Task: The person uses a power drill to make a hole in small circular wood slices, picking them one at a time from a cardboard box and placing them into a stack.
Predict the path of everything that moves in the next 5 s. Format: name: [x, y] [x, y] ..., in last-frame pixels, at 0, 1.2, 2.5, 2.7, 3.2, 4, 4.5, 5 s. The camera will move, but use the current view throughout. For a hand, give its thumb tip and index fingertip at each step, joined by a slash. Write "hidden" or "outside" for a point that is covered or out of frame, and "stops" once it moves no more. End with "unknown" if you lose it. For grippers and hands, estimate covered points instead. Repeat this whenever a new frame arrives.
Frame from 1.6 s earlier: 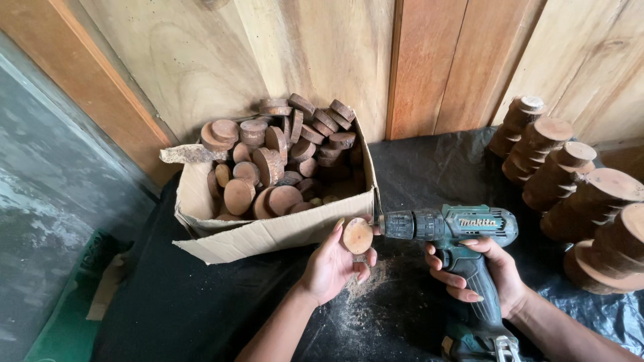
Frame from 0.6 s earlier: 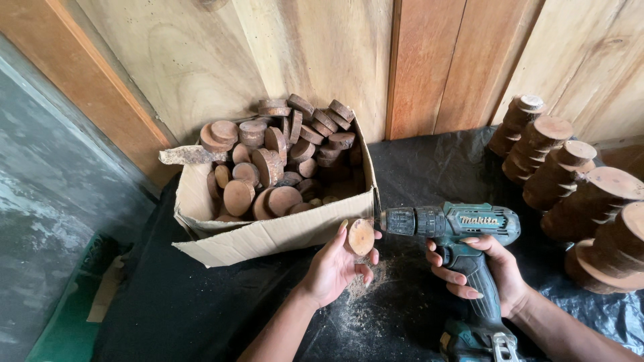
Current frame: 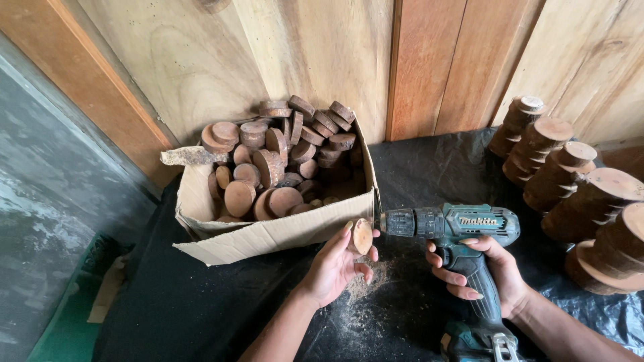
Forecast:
left hand: [349, 231]/[372, 225] [353, 238]/[378, 234] [353, 238]/[377, 233] [354, 238]/[378, 232] [358, 241]/[377, 231] [360, 242]/[376, 233] [366, 246]/[379, 243] [369, 250]/[379, 243]
right hand: [467, 242]/[434, 249] [469, 255]/[446, 257] [472, 257]/[447, 255] [472, 257]/[447, 256] [472, 258]/[447, 257] [465, 260]/[445, 259] [465, 255]/[449, 258] [468, 256]/[455, 260]

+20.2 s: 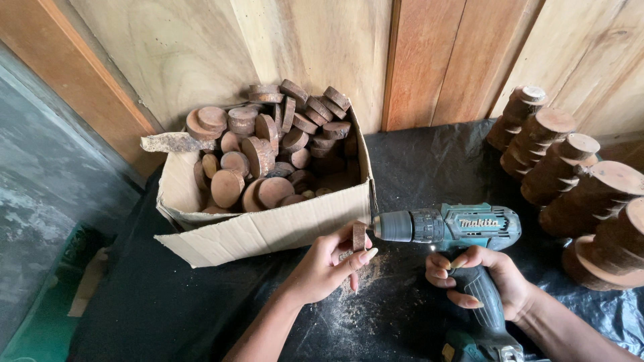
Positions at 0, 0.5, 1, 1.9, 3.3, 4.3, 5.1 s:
left hand: [369, 256]/[372, 249] [371, 258]/[374, 247] [371, 258]/[372, 251] [367, 255]/[372, 230] stops

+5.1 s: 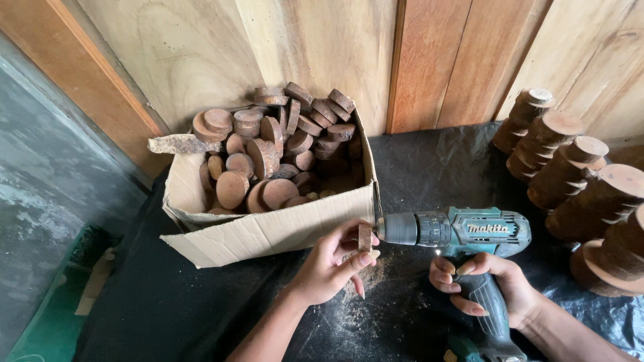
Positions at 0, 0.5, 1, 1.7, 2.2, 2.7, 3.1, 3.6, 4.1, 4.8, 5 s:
small round wood slice: [364, 237] [363, 236] [361, 234] [364, 236] [356, 229] [339, 225] [334, 225] [342, 230] [348, 235] [367, 247] [370, 250]
teal Makita cordless drill: [478, 243] [479, 243] [481, 242] [476, 242] [484, 240] [485, 235] [479, 234] [465, 234] [456, 236] [460, 251] [457, 252]
left hand: [369, 259]/[374, 227] [368, 256]/[370, 226] [367, 255]/[368, 226] [369, 257]/[370, 227] [361, 249]/[364, 224] [352, 238]/[341, 209] [349, 236]/[334, 208] [366, 245]/[340, 210] [368, 245]/[349, 212] [382, 267]/[367, 225] [386, 271]/[369, 228]
right hand: [466, 272]/[456, 273] [468, 269]/[456, 273] [471, 270]/[456, 270] [466, 270]/[454, 272] [472, 268]/[460, 268] [474, 261]/[454, 258] [469, 258]/[446, 256] [459, 256]/[437, 257] [448, 252]/[428, 259] [449, 276]/[447, 297] [445, 280]/[444, 254]

